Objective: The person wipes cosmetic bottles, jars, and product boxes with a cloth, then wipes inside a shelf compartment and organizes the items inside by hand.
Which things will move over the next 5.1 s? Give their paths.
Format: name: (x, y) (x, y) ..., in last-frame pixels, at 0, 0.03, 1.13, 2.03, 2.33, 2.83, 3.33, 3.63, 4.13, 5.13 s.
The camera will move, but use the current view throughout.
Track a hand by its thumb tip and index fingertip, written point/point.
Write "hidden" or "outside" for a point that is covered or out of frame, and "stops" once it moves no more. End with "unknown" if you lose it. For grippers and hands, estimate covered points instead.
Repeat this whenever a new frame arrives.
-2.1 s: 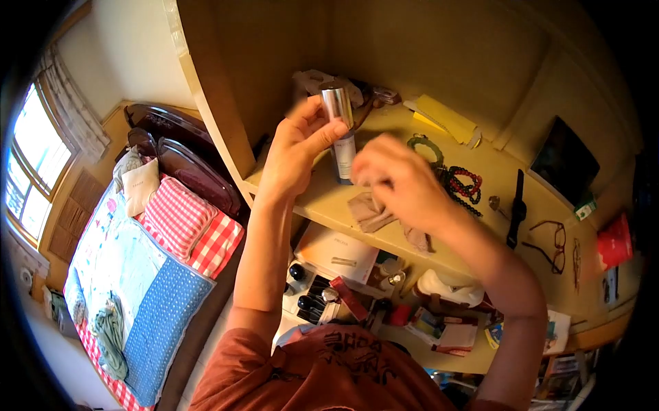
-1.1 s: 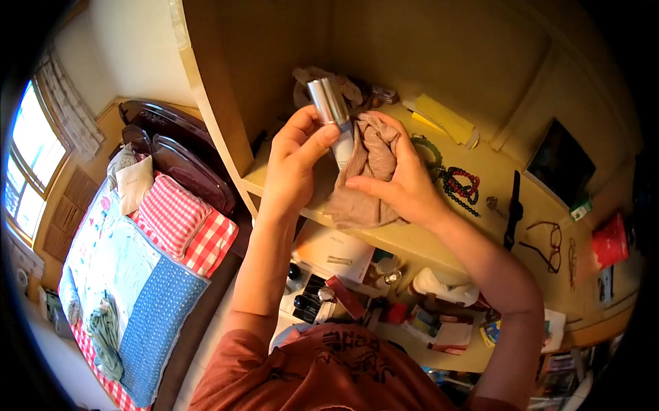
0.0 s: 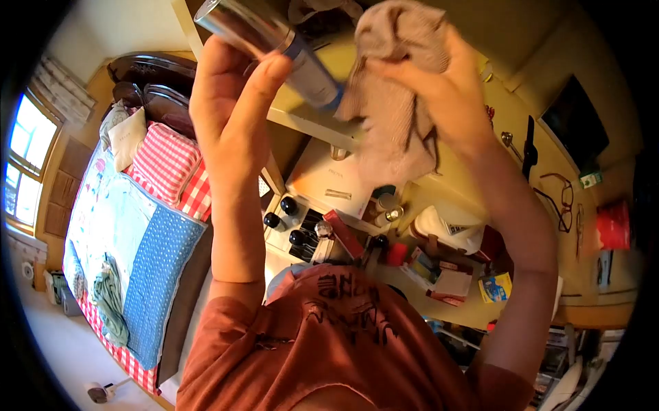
silver-capped cosmetic bottle: (280, 51) (277, 60) (303, 200) (305, 202) (306, 204) hidden hidden hidden (300, 211) (300, 211)
pinkish-beige cloth: (396, 92) (402, 92) (372, 229) (360, 210) (361, 201) (365, 209) (373, 222) (380, 229) (353, 241) (350, 272)
amber spray bottle with black cap: (339, 151) (339, 151) (339, 151) (339, 151) (339, 151) (336, 167) (333, 184) (330, 196) (325, 225) (329, 260)
left hand: (284, 65)/(266, 30) (279, 73)/(261, 36) (306, 210)/(302, 193) (304, 212)/(307, 204) (302, 221)/(308, 205) (341, 162)/(331, 143) (342, 151)/(340, 139) (326, 204)/(344, 189) (321, 244)/(341, 212) (315, 275)/(351, 249)
right hand: (375, 67)/(383, 14) (382, 58)/(392, 1) (373, 228)/(373, 203) (357, 199)/(366, 178) (367, 196)/(377, 173) (388, 192)/(389, 184) (401, 201)/(395, 195) (404, 202)/(390, 193) (367, 221)/(396, 185) (339, 261)/(337, 198)

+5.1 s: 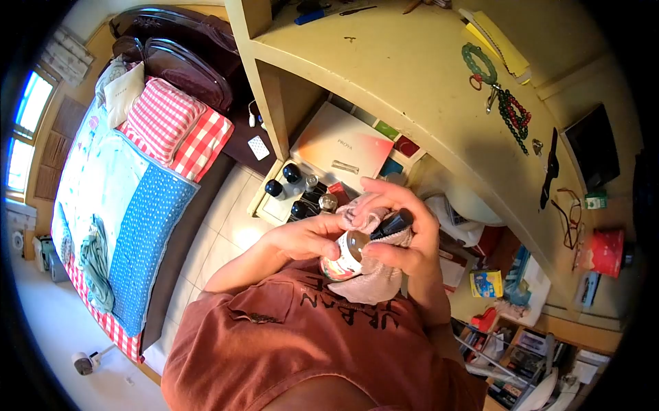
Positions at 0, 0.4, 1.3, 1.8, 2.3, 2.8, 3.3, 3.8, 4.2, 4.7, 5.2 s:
pinkish-beige cloth: (375, 262) (369, 213) (385, 221) (364, 245) (402, 225) (384, 243) (389, 245) (400, 239) (376, 238) (396, 220) (374, 220)
amber spray bottle with black cap: (355, 249) (363, 211) (366, 205) (363, 204) (372, 217) (360, 228) (355, 239) (369, 230) (353, 229) (365, 222) (361, 203)
left hand: (332, 261)/(369, 233) (361, 239)/(352, 194) (361, 241)/(351, 190) (354, 247)/(353, 191) (355, 250)/(365, 208) (348, 257)/(358, 201) (345, 262)/(361, 211) (345, 253)/(360, 196) (348, 250)/(357, 202) (352, 253)/(357, 207) (359, 223)/(346, 189)
right hand: (367, 250)/(373, 178) (365, 209)/(386, 169) (361, 221)/(417, 165) (364, 225)/(389, 180) (427, 196)/(435, 164) (395, 220)/(397, 189) (389, 237)/(386, 210) (419, 230)/(406, 182) (386, 236)/(381, 209) (438, 189)/(415, 168) (379, 209)/(394, 178)

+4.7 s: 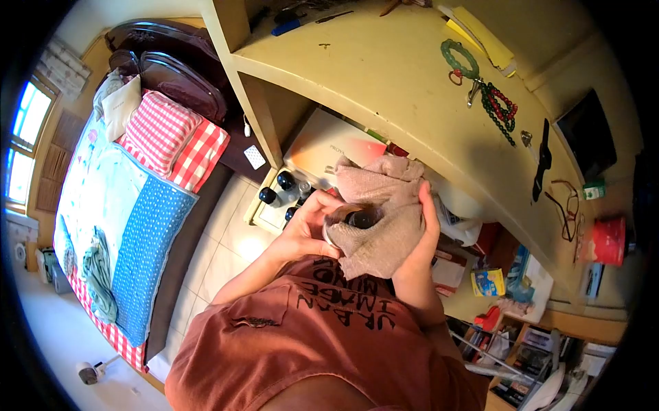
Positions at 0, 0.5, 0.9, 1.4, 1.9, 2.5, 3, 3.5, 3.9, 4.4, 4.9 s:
pinkish-beige cloth: (381, 221) (357, 221) (358, 234) (360, 225) (348, 212) (363, 207) (346, 226) (359, 237) (359, 228) (358, 235) (360, 215)
amber spray bottle with black cap: (348, 223) (345, 205) (346, 208) (349, 196) (322, 182) (335, 191) (324, 186) (339, 216) (344, 201) (340, 202) (339, 182)
left hand: (338, 255)/(342, 210) (346, 226)/(331, 192) (340, 239)/(340, 196) (344, 226)/(344, 182) (307, 202)/(320, 165) (330, 217)/(325, 167) (311, 211)/(316, 167) (315, 224)/(342, 197) (348, 230)/(343, 189) (312, 218)/(338, 177) (305, 195)/(326, 166)
right hand: (422, 187)/(399, 168) (361, 210)/(376, 179) (374, 211)/(370, 185) (369, 209)/(375, 174) (337, 222)/(350, 196) (346, 209)/(366, 163) (345, 211)/(357, 179) (354, 215)/(356, 186) (370, 191)/(370, 183) (366, 192)/(363, 184) (338, 215)/(353, 178)

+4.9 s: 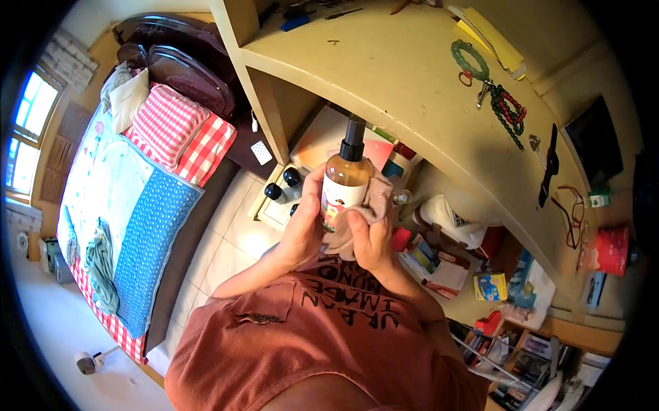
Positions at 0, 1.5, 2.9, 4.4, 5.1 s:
pinkish-beige cloth: (366, 214) (357, 217) (347, 231) (352, 216) (367, 220)
amber spray bottle with black cap: (346, 180) (325, 182) (333, 184) (324, 177) (323, 183)
left hand: (311, 192)/(333, 164) (312, 198)/(326, 166) (334, 209)/(326, 163) (297, 173)/(333, 166) (293, 176)/(341, 164)
right hand: (344, 214)/(360, 177) (345, 233)/(353, 198) (339, 219)/(355, 188) (340, 224)/(348, 200) (351, 215)/(367, 195)

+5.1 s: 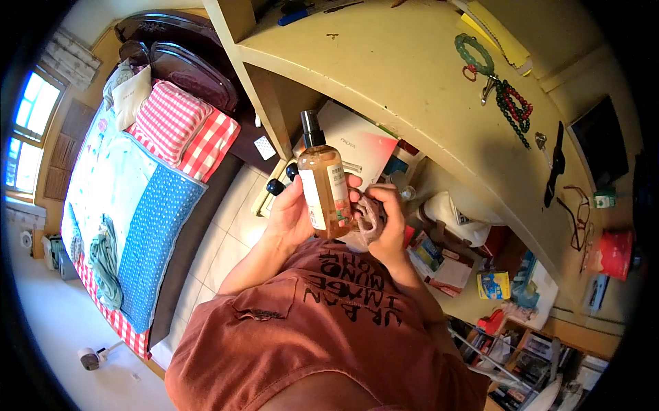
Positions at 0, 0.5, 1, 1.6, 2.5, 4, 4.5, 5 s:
pinkish-beige cloth: (368, 218) (359, 215) (360, 230) (374, 207) (370, 212) (377, 218) (375, 217) (372, 220)
amber spray bottle with black cap: (322, 180) (327, 181) (320, 177) (335, 190) (338, 195) (340, 202) stops
left hand: (291, 173)/(341, 161) (312, 188)/(334, 157) (293, 180)/(328, 152) (310, 187)/(343, 167) (343, 219)/(340, 169) (334, 219)/(343, 174) (319, 196)/(342, 171) (336, 225)/(343, 177)
right hand: (352, 212)/(368, 192) (339, 226)/(360, 192) (348, 231)/(356, 209) (369, 203)/(387, 177) (358, 204)/(365, 181) (368, 206)/(370, 187) stops

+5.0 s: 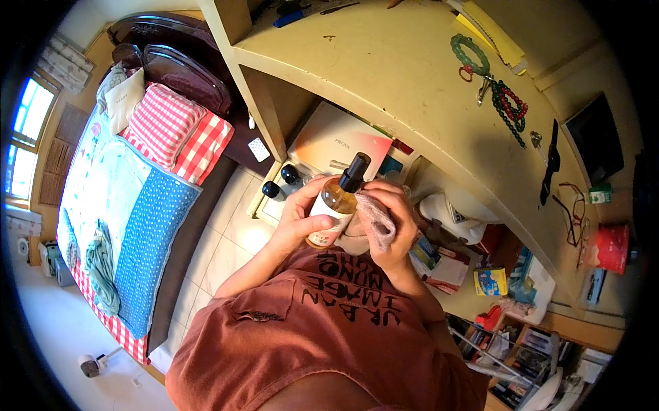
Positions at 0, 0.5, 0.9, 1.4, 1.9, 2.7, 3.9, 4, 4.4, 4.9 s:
pinkish-beige cloth: (371, 222) (373, 223) (374, 224) (373, 222) (366, 212) (359, 247) (383, 242) stops
amber spray bottle with black cap: (335, 206) (336, 205) (336, 206) (337, 203) (337, 193) (345, 218) (322, 236) (323, 235) (320, 229) (319, 228)
left hand: (334, 228)/(341, 179) (323, 206)/(340, 178) (344, 234)/(344, 182) (327, 220)/(342, 181) (332, 215)/(334, 169) (345, 247)/(336, 188) (315, 244)/(322, 226) (317, 242)/(322, 224) (312, 237)/(318, 216) (314, 240)/(319, 220)
right hand: (363, 211)/(369, 192) (365, 211)/(370, 193) (364, 212)/(369, 193) (363, 210)/(369, 189) (354, 204)/(366, 178) (364, 230)/(359, 203) (393, 224)/(387, 212) (393, 225)/(388, 213) stops

